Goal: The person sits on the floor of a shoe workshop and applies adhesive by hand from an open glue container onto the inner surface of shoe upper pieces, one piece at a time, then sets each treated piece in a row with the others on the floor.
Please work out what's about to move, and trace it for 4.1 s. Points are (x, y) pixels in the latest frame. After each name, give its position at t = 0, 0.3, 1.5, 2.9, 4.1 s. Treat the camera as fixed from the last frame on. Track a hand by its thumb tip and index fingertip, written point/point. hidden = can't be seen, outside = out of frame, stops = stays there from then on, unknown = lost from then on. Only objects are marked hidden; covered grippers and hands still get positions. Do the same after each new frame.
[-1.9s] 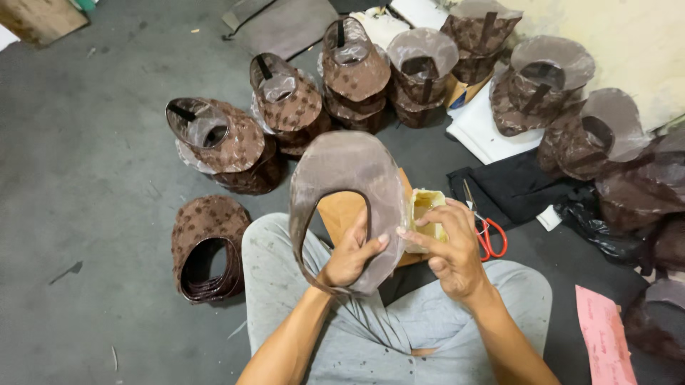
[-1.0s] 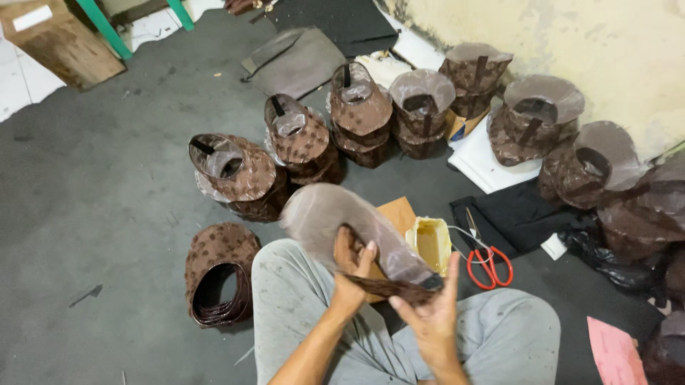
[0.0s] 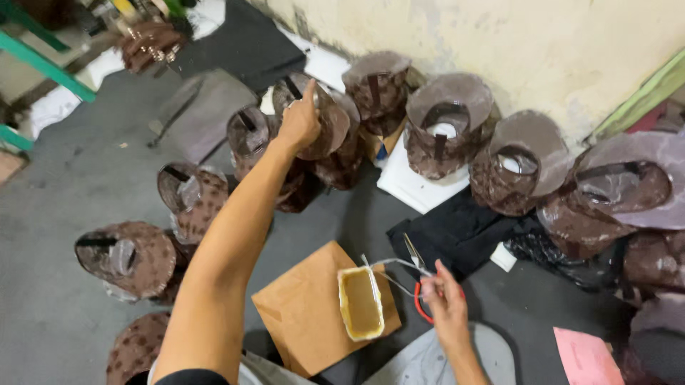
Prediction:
brown patterned shoe upper: (310, 115) (312, 101) stops
open glue container with wire handle: (361, 303) (361, 303) (356, 273) (362, 271) (352, 270)
left hand: (323, 104)/(315, 62) (347, 202)/(352, 168) (372, 288)/(338, 239) (380, 294)/(342, 242) (330, 345)/(316, 331)
right hand: (424, 278)/(437, 254) (519, 280)/(444, 258) (382, 298)/(379, 266) (467, 313)/(385, 296) (447, 329)/(341, 315)

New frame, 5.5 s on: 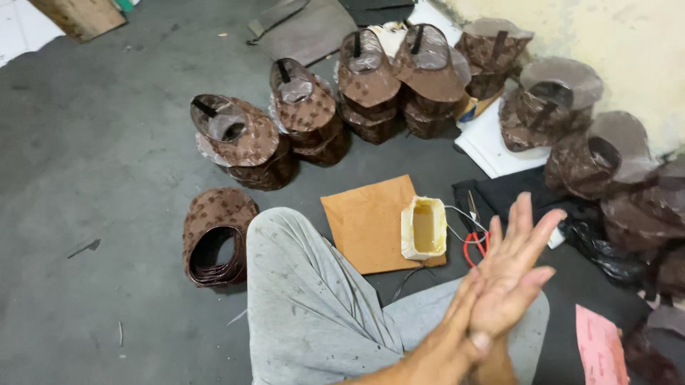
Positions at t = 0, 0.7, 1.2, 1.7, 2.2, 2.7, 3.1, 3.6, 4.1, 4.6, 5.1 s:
brown patterned shoe upper: (218, 232) (218, 232) (221, 232) (214, 247) (175, 298) (284, 285) (369, 295) (351, 227) (345, 222) (374, 210) (378, 224)
left hand: (485, 333)/(476, 269) (244, 275)/(236, 251) (210, 251)/(182, 251) (162, 302)/(160, 300) (126, 315)/(107, 315) (325, 207)/(333, 202) (408, 243)/(417, 233) (378, 228)/(376, 200) (381, 230)/(387, 216) (383, 245)/(388, 221) (382, 235)/(384, 215)
right hand: (518, 293)/(552, 214) (499, 240)/(534, 214) (466, 245)/(491, 221) (467, 250)/(490, 227) (468, 252)/(492, 229) (478, 238)/(506, 215) (420, 239)/(466, 183) (418, 238)/(429, 218) (429, 250)/(439, 248) (434, 244)/(403, 218) (423, 255)/(407, 230)

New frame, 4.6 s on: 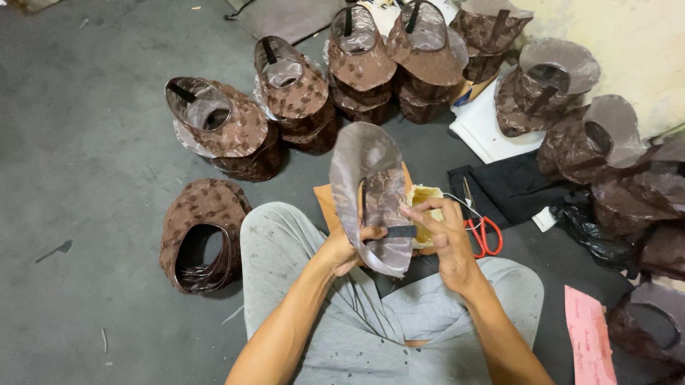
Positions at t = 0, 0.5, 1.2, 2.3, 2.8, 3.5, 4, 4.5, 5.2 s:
brown patterned shoe upper: (370, 199) (375, 214) (386, 216) (350, 242) (342, 247) (355, 247) (376, 240) (368, 244) (364, 267)
left hand: (383, 236)/(386, 210) (381, 226)/(382, 204) (379, 225)/(383, 211) (367, 202)/(373, 195) (376, 199)/(382, 203) (368, 204)/(376, 206) (362, 198)/(376, 197) (359, 191)/(370, 195) (364, 201)/(368, 184)
right hand: (442, 237)/(406, 209) (430, 248)/(410, 221) (426, 249)/(410, 229) (423, 223)/(434, 228) (441, 231)/(404, 210) (430, 237)/(399, 217) (424, 258)/(400, 233) (435, 239)/(417, 222) (384, 254)/(416, 210)

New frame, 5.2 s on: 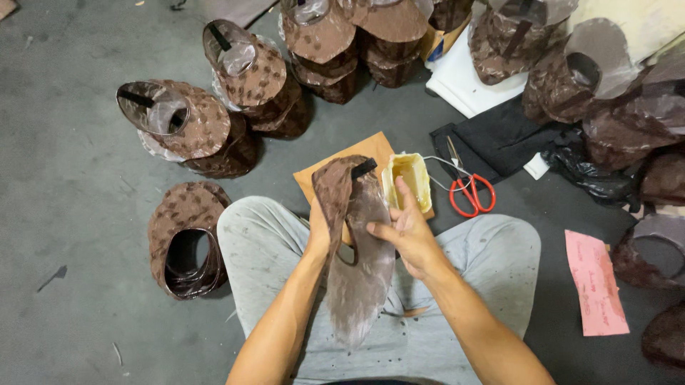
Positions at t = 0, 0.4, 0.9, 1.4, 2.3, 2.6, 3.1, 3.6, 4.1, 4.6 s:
brown patterned shoe upper: (354, 244) (376, 189) (330, 227) (337, 215) (340, 261) (334, 264) (330, 264) (322, 262) (333, 252) (331, 256)
left hand: (340, 177)/(343, 159) (371, 203)/(382, 193) (377, 206)/(386, 196) (353, 202)/(360, 193) (358, 229)/(373, 242) (354, 229)/(369, 234) (348, 226)/(363, 226) (364, 240)/(367, 235) (366, 233)/(374, 231) (367, 234)/(379, 233)
right hand: (370, 228)/(399, 177) (380, 210)/(415, 161) (393, 192)/(424, 150) (387, 201)/(408, 194) (445, 250)/(389, 227) (431, 255)/(386, 225) (428, 262)/(384, 234) (377, 197)/(393, 177) (459, 215)/(400, 216) (457, 232)/(392, 218)

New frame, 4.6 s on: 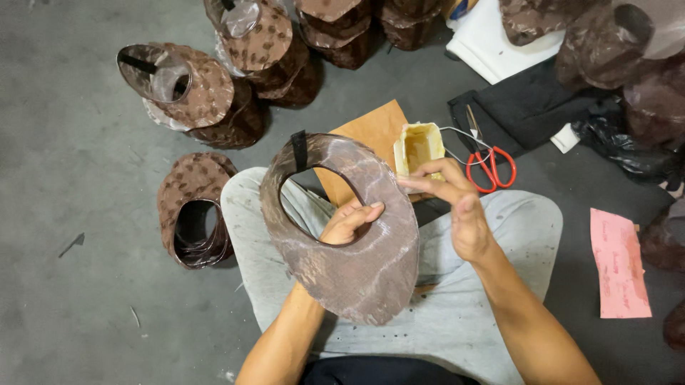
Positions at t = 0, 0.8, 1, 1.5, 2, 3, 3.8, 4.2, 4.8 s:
brown patterned shoe upper: (340, 226) (324, 219) (326, 220) (338, 180) (364, 203) (322, 211) (322, 203) (336, 220) (326, 214)
left hand: (379, 204)/(391, 203) (366, 201)/(372, 198) (370, 211)/(374, 206) (383, 161)/(389, 151) (406, 187)/(403, 171) (355, 177)/(367, 186) (357, 186)/(372, 191) (372, 204)/(391, 193) (367, 193)/(385, 193)
right hand: (477, 202)/(406, 187) (404, 216)/(405, 162) (406, 204)/(409, 154) (426, 181)/(442, 103) (433, 198)/(439, 131) (403, 156)/(416, 135) (487, 154)/(430, 161) (532, 169)/(405, 171) (539, 169)/(419, 171)

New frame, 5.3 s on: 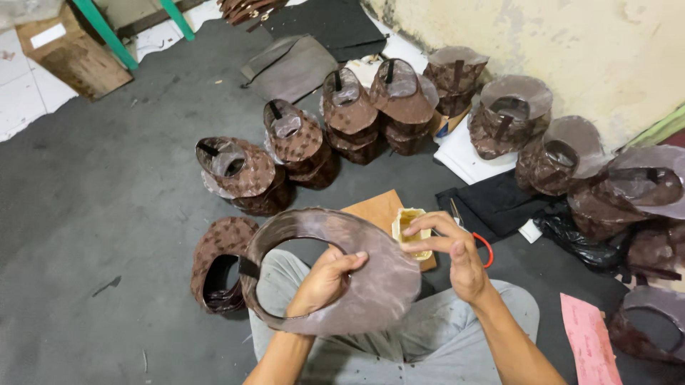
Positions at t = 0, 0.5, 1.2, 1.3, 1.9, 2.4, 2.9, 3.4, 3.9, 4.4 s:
brown patterned shoe upper: (331, 272) (311, 290) (320, 280) (324, 281) (311, 282) (309, 296) (303, 304) (319, 303) (312, 296) (295, 290)
left hand: (362, 252)/(357, 267) (345, 270)/(355, 269) (362, 264)/(376, 261) (364, 266)/(379, 262) (344, 254)/(362, 247) (339, 258)/(350, 249) (337, 269)/(346, 256) (352, 268)/(366, 257) (345, 261)/(361, 250) (322, 248)/(338, 241)
right hand: (461, 245)/(407, 249) (387, 246)/(410, 230) (480, 249)/(404, 252) (480, 250)/(405, 250) (456, 264)/(399, 246) (411, 232)/(397, 228) (405, 238)/(423, 247) (468, 257)/(395, 244) (454, 274)/(395, 251) (422, 254)/(391, 246)

